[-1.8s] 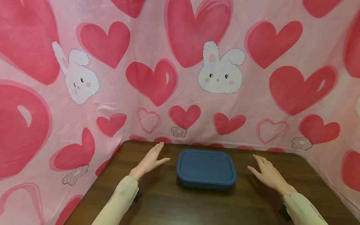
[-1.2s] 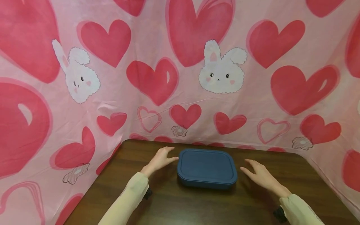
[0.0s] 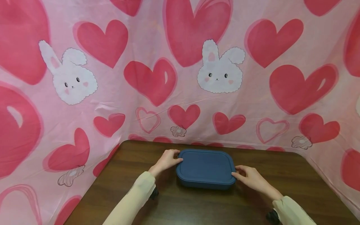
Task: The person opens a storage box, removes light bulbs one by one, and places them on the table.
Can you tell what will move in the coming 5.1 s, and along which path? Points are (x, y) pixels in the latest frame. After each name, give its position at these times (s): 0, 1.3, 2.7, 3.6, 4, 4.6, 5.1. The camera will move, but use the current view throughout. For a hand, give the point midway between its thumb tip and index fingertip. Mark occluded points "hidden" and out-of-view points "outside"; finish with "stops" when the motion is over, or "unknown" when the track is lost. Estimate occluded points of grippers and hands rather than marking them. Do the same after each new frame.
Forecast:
dark blue box lid: (206, 167) (206, 165) (193, 161) (181, 161) (174, 160) (162, 160) (151, 161)
left hand: (182, 157) (182, 157) (169, 151) (157, 151) (150, 151) (138, 152) (127, 153)
right hand: (234, 174) (234, 172) (221, 168) (208, 168) (201, 166) (188, 167) (176, 170)

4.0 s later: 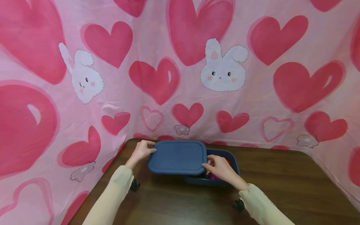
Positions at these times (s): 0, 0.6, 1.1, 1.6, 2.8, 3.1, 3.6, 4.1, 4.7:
dark blue box lid: (178, 157) (166, 158) (156, 159) (148, 161) (143, 168) (143, 170) stops
left hand: (154, 148) (143, 150) (132, 151) (125, 152) (121, 159) (121, 160) (121, 165) (121, 166) (123, 163)
right hand: (204, 164) (191, 164) (180, 167) (172, 172) (165, 184) (165, 184) (166, 184) (165, 186) (164, 182)

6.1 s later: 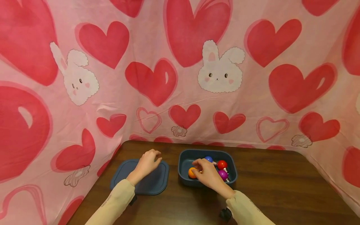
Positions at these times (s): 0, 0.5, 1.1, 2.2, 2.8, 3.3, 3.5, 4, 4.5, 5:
purple light bulb: (223, 176) (223, 176) (223, 176) (221, 176) (221, 176) (222, 173) (224, 169) (229, 163) (236, 161) (245, 164)
left hand: (160, 159) (171, 161) (180, 163) (184, 165) (184, 166) unknown
right hand: (192, 170) (207, 167) (218, 169) (221, 178) (221, 179) (221, 174) (222, 171) (228, 163) (236, 161) (245, 164)

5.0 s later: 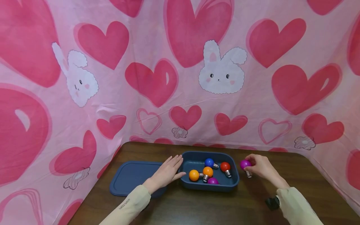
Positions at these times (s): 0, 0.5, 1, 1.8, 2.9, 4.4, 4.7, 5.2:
right hand: (247, 167) (251, 170) (253, 171) (252, 171) (253, 172) (244, 164) (238, 163) (227, 164)

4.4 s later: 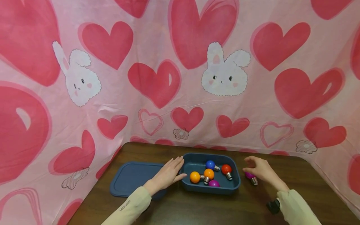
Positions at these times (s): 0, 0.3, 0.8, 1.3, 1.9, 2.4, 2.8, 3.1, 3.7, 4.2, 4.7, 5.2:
red light bulb: (227, 171) (227, 171) (227, 171) (227, 171) (226, 171) (226, 171) (224, 176) (225, 177) (224, 179) (224, 176) (229, 167) (234, 163)
right hand: (246, 167) (240, 166) (229, 166) (222, 168) (223, 168) (222, 169) (221, 174) (221, 176) (222, 182) (221, 178) (225, 168) (232, 164)

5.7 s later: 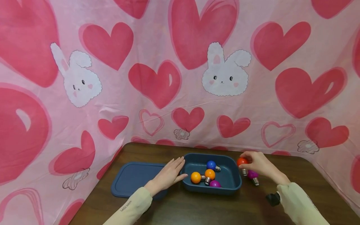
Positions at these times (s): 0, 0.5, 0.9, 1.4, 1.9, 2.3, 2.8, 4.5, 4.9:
red light bulb: (243, 164) (254, 166) (262, 169) (266, 173) (267, 177) stops
right hand: (240, 165) (253, 165) (261, 168) (266, 172) (267, 175) (267, 175) (266, 175) (271, 175) (272, 172)

